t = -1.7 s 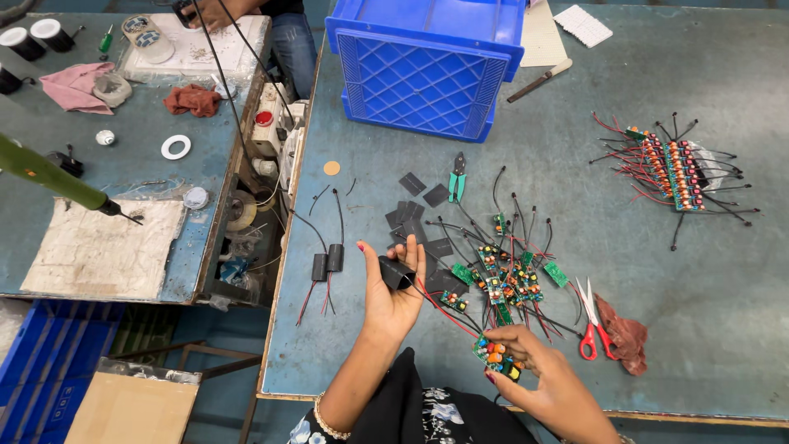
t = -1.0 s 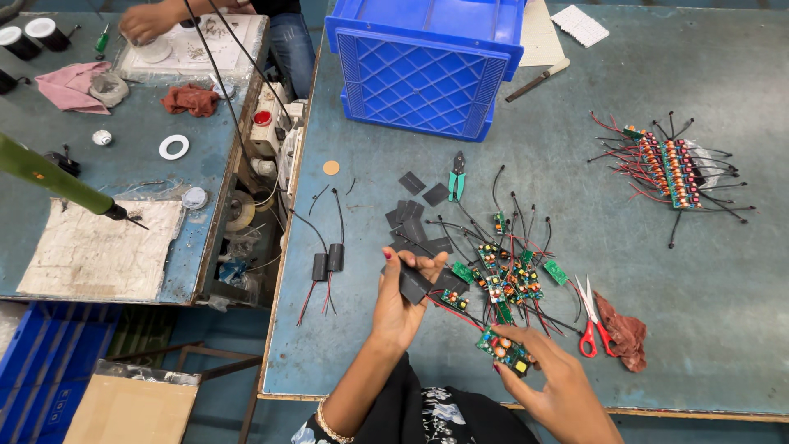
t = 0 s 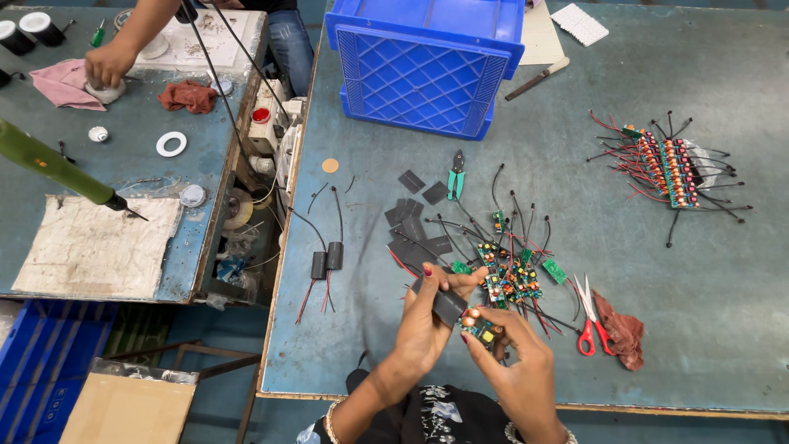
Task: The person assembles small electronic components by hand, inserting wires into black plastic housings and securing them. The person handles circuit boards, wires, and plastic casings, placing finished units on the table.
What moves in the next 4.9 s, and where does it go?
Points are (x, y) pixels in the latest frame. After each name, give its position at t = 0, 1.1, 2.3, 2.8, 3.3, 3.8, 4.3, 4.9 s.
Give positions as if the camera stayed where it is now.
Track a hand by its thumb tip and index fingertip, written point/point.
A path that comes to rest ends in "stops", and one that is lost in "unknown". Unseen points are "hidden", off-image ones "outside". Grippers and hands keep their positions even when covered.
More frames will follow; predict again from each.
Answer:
black plastic sleeve: (445, 305) (439, 305) (438, 308) (435, 323) (442, 317) (438, 308) (426, 299) (436, 310)
green circuit board with wires: (477, 327) (454, 332) (446, 335) (441, 339) (448, 333) (451, 319) (448, 305) (445, 324)
left hand: (425, 268)/(443, 288) (428, 265)/(438, 287) (439, 264)/(465, 270) (442, 268)/(442, 295) (444, 272)/(447, 305) (416, 275)/(440, 296) (420, 281)/(434, 288) (411, 270)/(436, 300)
right hand: (467, 340)/(478, 313) (448, 351)/(458, 324) (458, 347)/(455, 329) (451, 351)/(459, 336) (462, 346)/(469, 329) (480, 330)/(479, 320) (465, 345)/(450, 326) (462, 336)/(461, 311)

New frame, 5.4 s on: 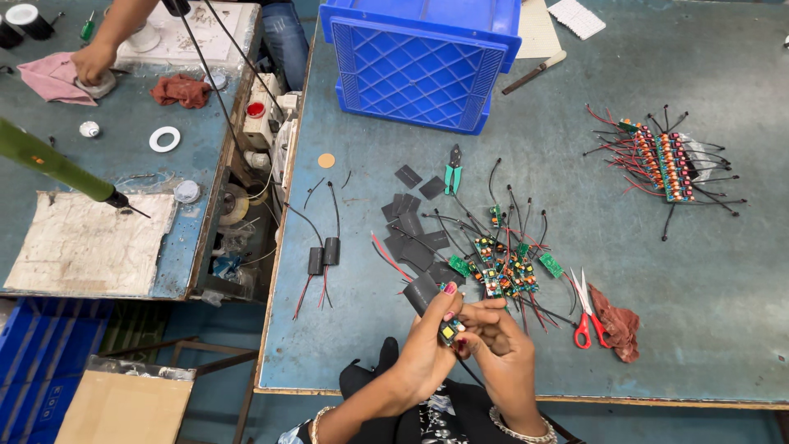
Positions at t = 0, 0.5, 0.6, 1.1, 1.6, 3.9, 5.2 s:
black plastic sleeve: (427, 300) (431, 319) (435, 322) (442, 316) (441, 303) hidden (408, 309)
left hand: (445, 285)/(450, 319) (427, 262)/(432, 289) (431, 260)/(430, 291) (444, 270)/(443, 307) (457, 277)/(457, 311) (390, 275)/(398, 293) (422, 296)/(444, 297)
right hand: (464, 334)/(467, 318) (450, 353)/(455, 327) (449, 349)/(454, 327) (457, 345)/(469, 332) (461, 339)/(481, 334) (448, 345)/(444, 335) (436, 360)/(461, 353)

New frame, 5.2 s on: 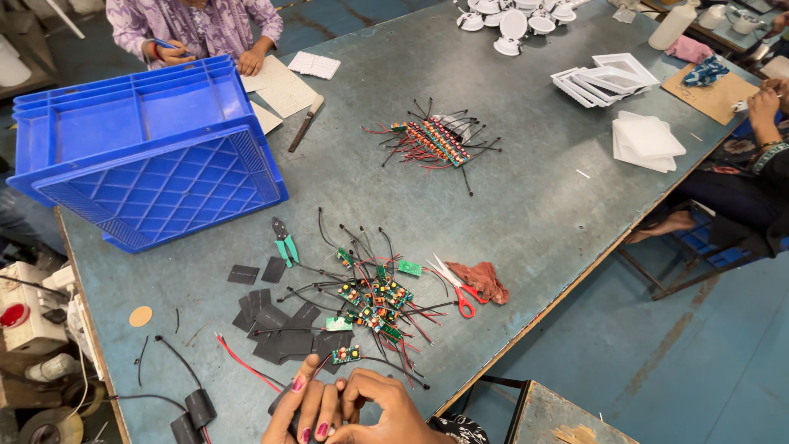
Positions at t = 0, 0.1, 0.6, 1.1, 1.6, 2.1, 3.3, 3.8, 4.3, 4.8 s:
black plastic sleeve: (287, 407) (290, 413) (318, 412) (303, 413) (298, 401) (314, 383) (334, 364) (335, 373) (334, 386) (331, 396)
green circuit board with wires: hidden hidden hidden (348, 412) (324, 407) (334, 395) (344, 378) (343, 386) (343, 394) (343, 407)
left hand: (296, 383)/(315, 370) (292, 378)/(308, 388) (338, 381)/(337, 421) (311, 386)/(326, 410) (287, 363)/(312, 393) (295, 363)/(321, 359) (335, 402)/(328, 376) (336, 406)/(326, 388) (335, 410)/(327, 404) (333, 414)/(332, 406)
right hand: (331, 442)/(354, 413) (330, 442)/(353, 413) (368, 417)/(382, 400) (370, 385)/(373, 380) (344, 410)/(342, 388) (341, 403)/(328, 367) (354, 393)/(340, 356) (353, 401)/(340, 367) (351, 410)/(335, 382) (350, 420)/(335, 396)

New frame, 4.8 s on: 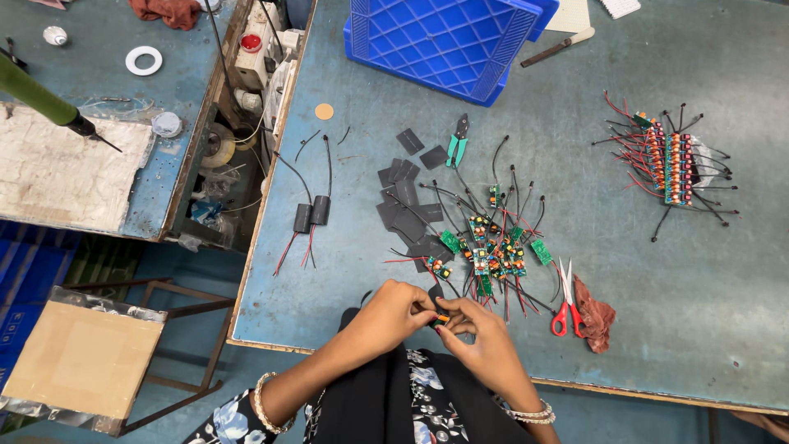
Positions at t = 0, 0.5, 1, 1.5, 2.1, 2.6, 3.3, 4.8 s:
black plastic sleeve: (438, 301) (436, 306) (436, 308) (438, 309) (437, 315) (432, 315) stops
green circuit board with wires: (441, 317) (437, 318) (436, 316) (437, 325) (439, 330) (433, 331) stops
left hand: (432, 316)/(432, 309) (432, 327)/(423, 317) (428, 321)/(422, 315) (427, 324)/(428, 313) (424, 333)/(426, 322) (420, 336)/(421, 329) stops
right hand: (440, 331)/(439, 304) (439, 335)/(436, 308) (437, 330)/(434, 294) (439, 340)/(433, 299) (444, 347)/(433, 303) (437, 348)/(427, 306) (434, 344)/(426, 309) (431, 339)/(427, 310)

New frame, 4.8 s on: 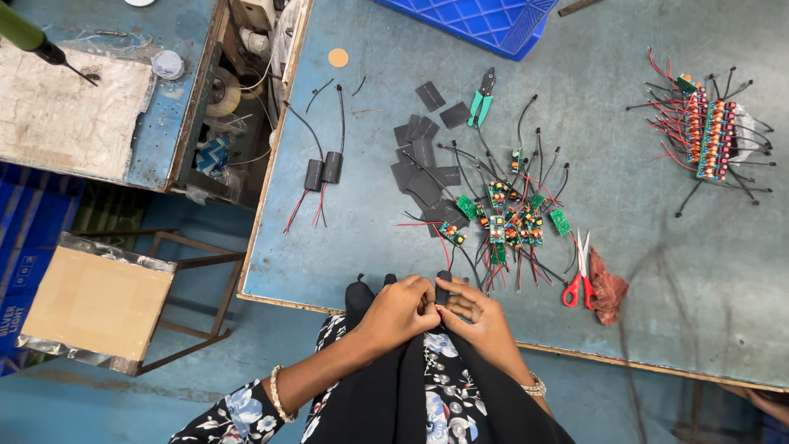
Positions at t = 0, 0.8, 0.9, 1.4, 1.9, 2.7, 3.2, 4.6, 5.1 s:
black plastic sleeve: (443, 290) (456, 286) (456, 286) (449, 287) (442, 290) (436, 283) (419, 266) (429, 284) (442, 295)
green circuit board with wires: (441, 302) (461, 302) (460, 302) (449, 301) (443, 303) (440, 294) (425, 276) (427, 277) (442, 292)
left hand: (436, 313)/(426, 302) (451, 312)/(447, 288) (448, 311)/(448, 292) (437, 307)/(441, 295) (434, 305)/(428, 295) (421, 255)/(441, 245) (433, 238)/(453, 236) (454, 262)/(466, 267) (467, 293)/(468, 295)
right hand: (442, 313)/(440, 283) (466, 311)/(459, 278) (465, 312)/(459, 279) (455, 309)/(449, 278) (447, 312)/(440, 284) (449, 307)/(446, 271) (439, 289)/(449, 272) (479, 307)/(488, 272) (440, 314)/(445, 278)

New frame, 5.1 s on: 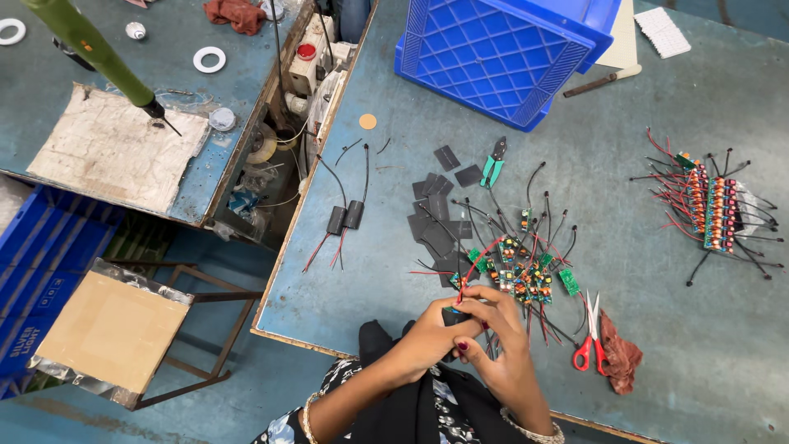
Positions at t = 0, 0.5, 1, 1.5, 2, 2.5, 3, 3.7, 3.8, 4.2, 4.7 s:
black plastic sleeve: (456, 323) (458, 328) (439, 301) (435, 303) (433, 306) (443, 317) (337, 245) (355, 228) stops
green circuit board with wires: (456, 321) (458, 326) (442, 313) (438, 315) (437, 317) (442, 311) (337, 245) (355, 228) stops
green circuit board with wires: (459, 281) (459, 281) (459, 281) (459, 281) (459, 281) (459, 281) (459, 281) (459, 281) (459, 281) (465, 284) (588, 342)
left hand: (480, 324)/(481, 327) (481, 328)/(482, 330) (444, 260)/(454, 263) (447, 264)/(455, 270) (443, 268)/(455, 274) (470, 311)/(476, 305) (355, 230)/(345, 230) (363, 228)/(358, 212) (365, 231)/(355, 207) (440, 244)/(431, 219) (443, 252)/(428, 229)
right hand: (454, 340)/(460, 307) (459, 341)/(464, 314) (448, 329)/(464, 275) (446, 327)/(458, 282) (444, 330)/(458, 289) (476, 340)/(482, 294) (473, 330)/(478, 298) (450, 339)/(457, 325) (455, 326)/(465, 313) (463, 295)/(472, 278) (576, 353)/(583, 333)

